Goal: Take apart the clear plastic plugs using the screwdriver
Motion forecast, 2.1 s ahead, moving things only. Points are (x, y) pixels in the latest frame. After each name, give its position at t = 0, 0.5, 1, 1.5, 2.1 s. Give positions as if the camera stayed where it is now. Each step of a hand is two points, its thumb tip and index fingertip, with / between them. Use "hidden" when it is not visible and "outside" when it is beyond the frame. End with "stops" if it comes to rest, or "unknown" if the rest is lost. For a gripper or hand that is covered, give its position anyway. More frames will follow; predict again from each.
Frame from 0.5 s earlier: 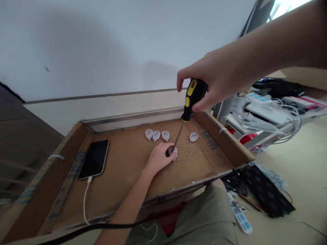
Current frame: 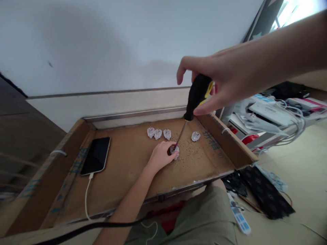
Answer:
black and yellow screwdriver: (192, 110) (187, 109) (187, 109) (189, 109) (185, 108)
right hand: (189, 113)/(180, 83) (184, 106)/(183, 85) (190, 110)/(182, 89) (193, 108)/(179, 86) (185, 109)/(175, 81)

